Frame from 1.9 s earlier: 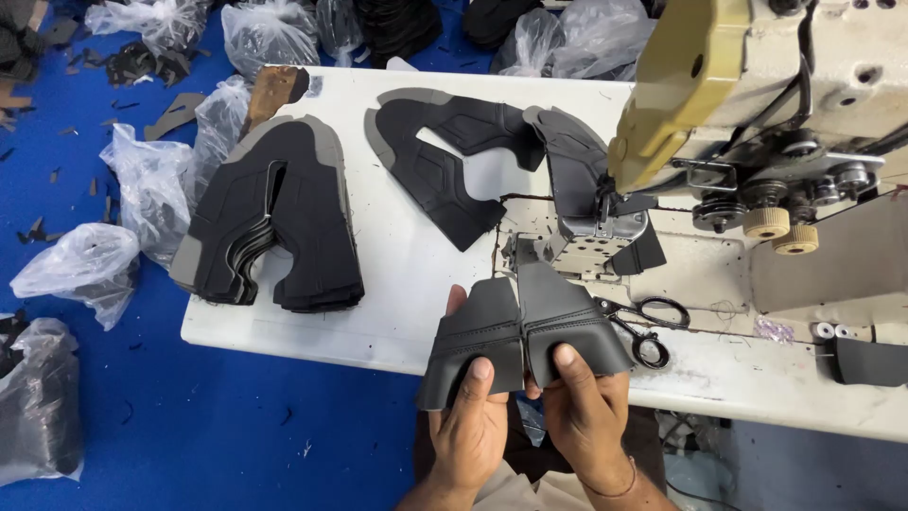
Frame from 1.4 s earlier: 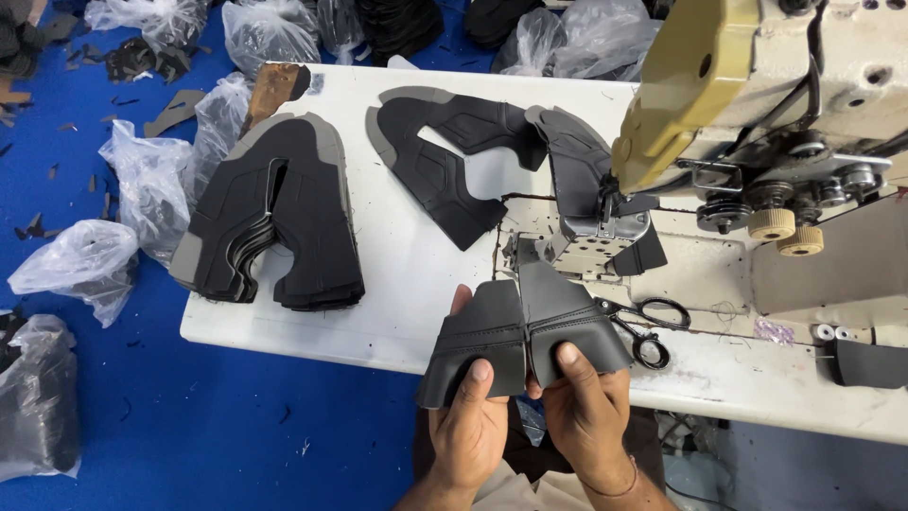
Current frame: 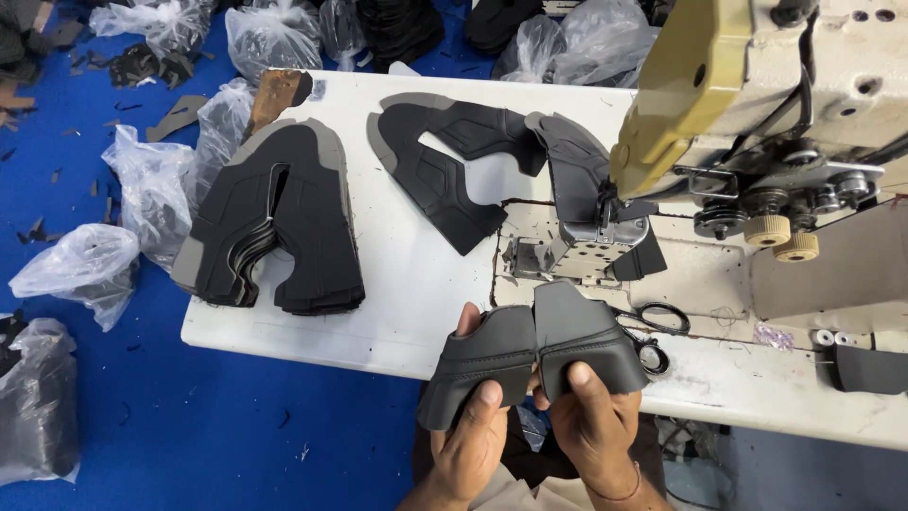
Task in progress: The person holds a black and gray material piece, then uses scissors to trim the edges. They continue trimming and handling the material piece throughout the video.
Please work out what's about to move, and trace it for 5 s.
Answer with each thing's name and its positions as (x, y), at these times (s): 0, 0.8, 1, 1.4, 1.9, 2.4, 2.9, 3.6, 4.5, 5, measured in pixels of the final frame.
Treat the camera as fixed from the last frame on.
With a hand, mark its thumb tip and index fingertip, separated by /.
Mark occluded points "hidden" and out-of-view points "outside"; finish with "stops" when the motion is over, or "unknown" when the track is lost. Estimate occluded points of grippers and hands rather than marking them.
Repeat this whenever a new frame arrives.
black and gray shoe upper piece: (533, 352) (532, 346) (528, 344) (529, 340) (531, 348) (532, 346) (530, 340) (529, 340) (425, 323) (440, 319)
left hand: (485, 382)/(473, 312) (482, 376)/(467, 302) (478, 370)/(461, 298) (482, 369)/(463, 299) (486, 376)/(468, 300) (485, 371)/(468, 299) (483, 369)/(469, 295) (482, 370)/(470, 297) (474, 351)/(487, 281) (473, 353)/(489, 291)

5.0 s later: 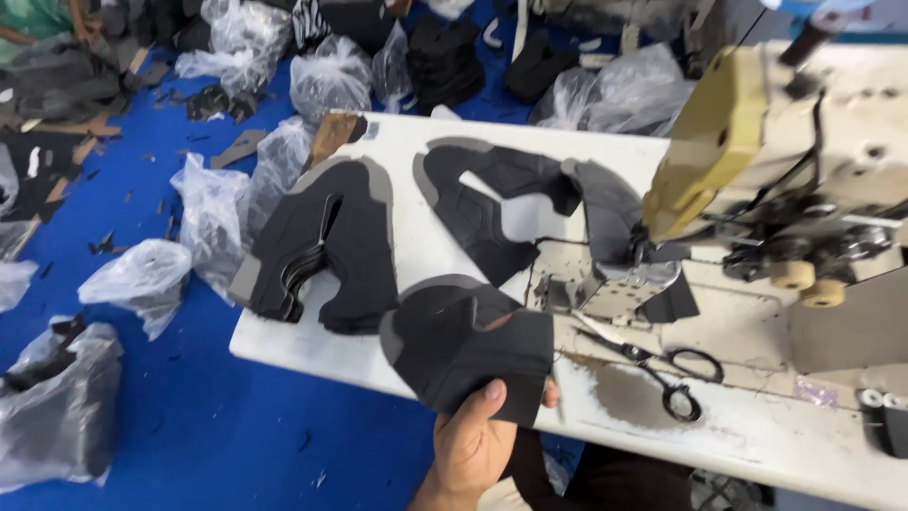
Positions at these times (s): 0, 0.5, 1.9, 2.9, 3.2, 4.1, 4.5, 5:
black and gray shoe upper piece: (465, 351) (481, 335) (526, 358) (511, 355) (514, 348) (511, 341) (504, 342) (476, 329)
left hand: (495, 384)/(512, 328) (536, 419)/(557, 379) (571, 425)/(526, 351) (560, 428)/(534, 369) (555, 424)/(523, 353) (551, 423)/(517, 349) (541, 417)/(512, 353) (513, 409)/(484, 350)

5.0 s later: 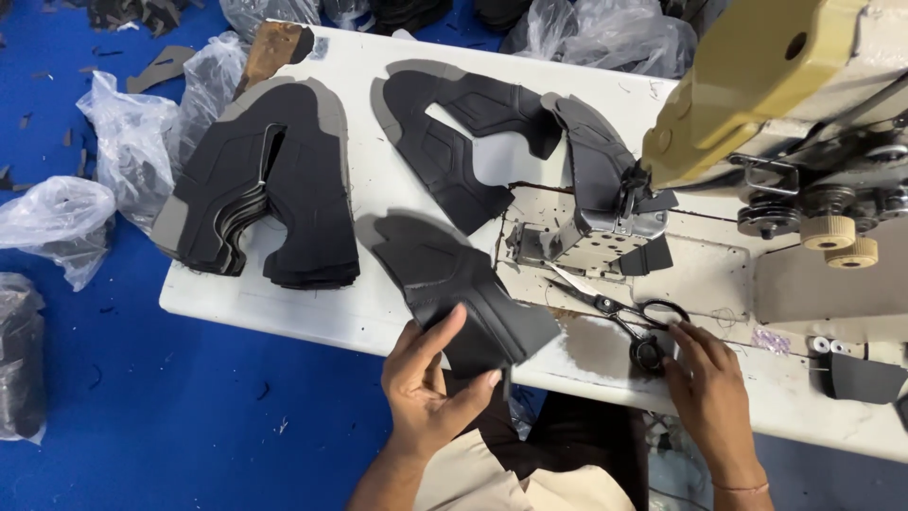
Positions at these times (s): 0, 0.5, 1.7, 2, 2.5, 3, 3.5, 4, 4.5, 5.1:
black and gray shoe upper piece: (454, 288) (444, 236) (449, 228) (441, 221) stops
black-handled scissors: (616, 311) (612, 325) (518, 429) (516, 426) (506, 425) (502, 420) (499, 413) stops
left hand: (494, 374)/(463, 311) (453, 366)/(432, 317) (467, 351)/(458, 335) (459, 341)/(455, 331) (441, 356)/(443, 341) (433, 349)/(432, 340) (456, 339)/(452, 334) stops
right hand: (668, 365)/(675, 327) (655, 362)/(654, 328) (528, 470)/(531, 481) (525, 470)/(529, 480) (533, 466)/(529, 484) (534, 456)/(526, 477) (538, 445)/(525, 475) (551, 436)/(527, 473) (556, 429)/(529, 470) (559, 439)/(529, 476)

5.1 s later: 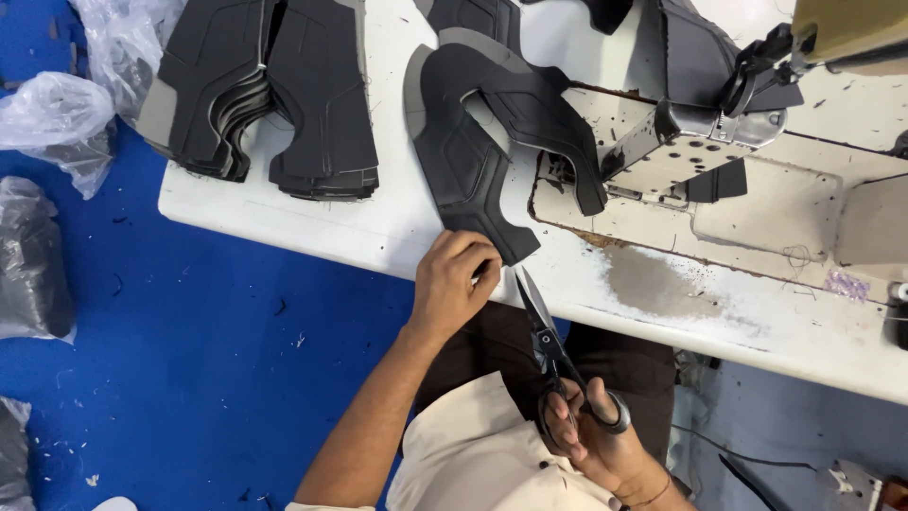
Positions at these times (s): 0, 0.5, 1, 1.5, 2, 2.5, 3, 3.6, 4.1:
black-handled scissors: (552, 349) (549, 342) (552, 348) (550, 341) (547, 342) (548, 335) (549, 339) (538, 339) (536, 337)
right hand: (601, 376)/(564, 411) (603, 365)/(568, 405) (595, 375)/(567, 408) (592, 369)/(564, 400) (600, 365)/(568, 404) (602, 360)/(573, 398) (599, 366)/(566, 403) (580, 367)/(553, 400) (573, 367)/(548, 400)

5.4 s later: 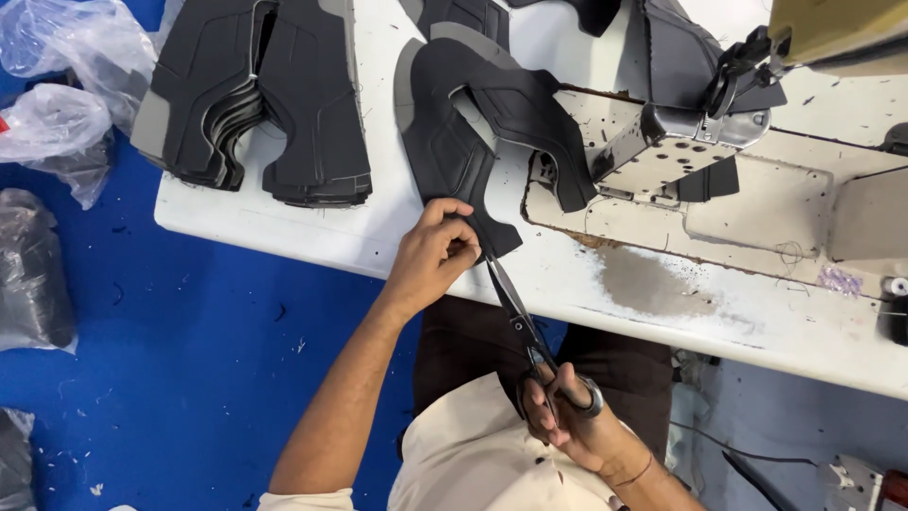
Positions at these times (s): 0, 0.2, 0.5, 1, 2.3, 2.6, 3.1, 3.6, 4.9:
black-handled scissors: (526, 336) (526, 331) (522, 326) (539, 318) (518, 325) (524, 330) (519, 322) (523, 324) (512, 321)
right hand: (572, 362)/(542, 398) (576, 352)/(545, 392) (574, 346)/(543, 387) (595, 327)/(579, 373) (562, 353)/(540, 389) (571, 355)/(544, 394) (571, 343)/(543, 386) (571, 346)/(542, 387) (551, 346)/(532, 380)

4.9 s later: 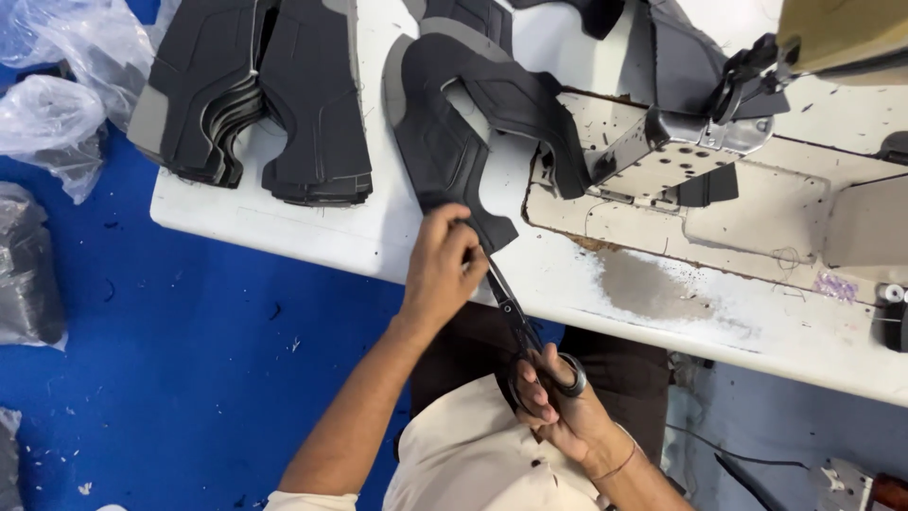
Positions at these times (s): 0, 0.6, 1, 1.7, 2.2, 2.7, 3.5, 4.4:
left hand: (477, 250)/(471, 241) (468, 232)/(460, 228) stops
right hand: (554, 345)/(534, 379) (536, 355)/(535, 377) (560, 333)/(537, 369) stops

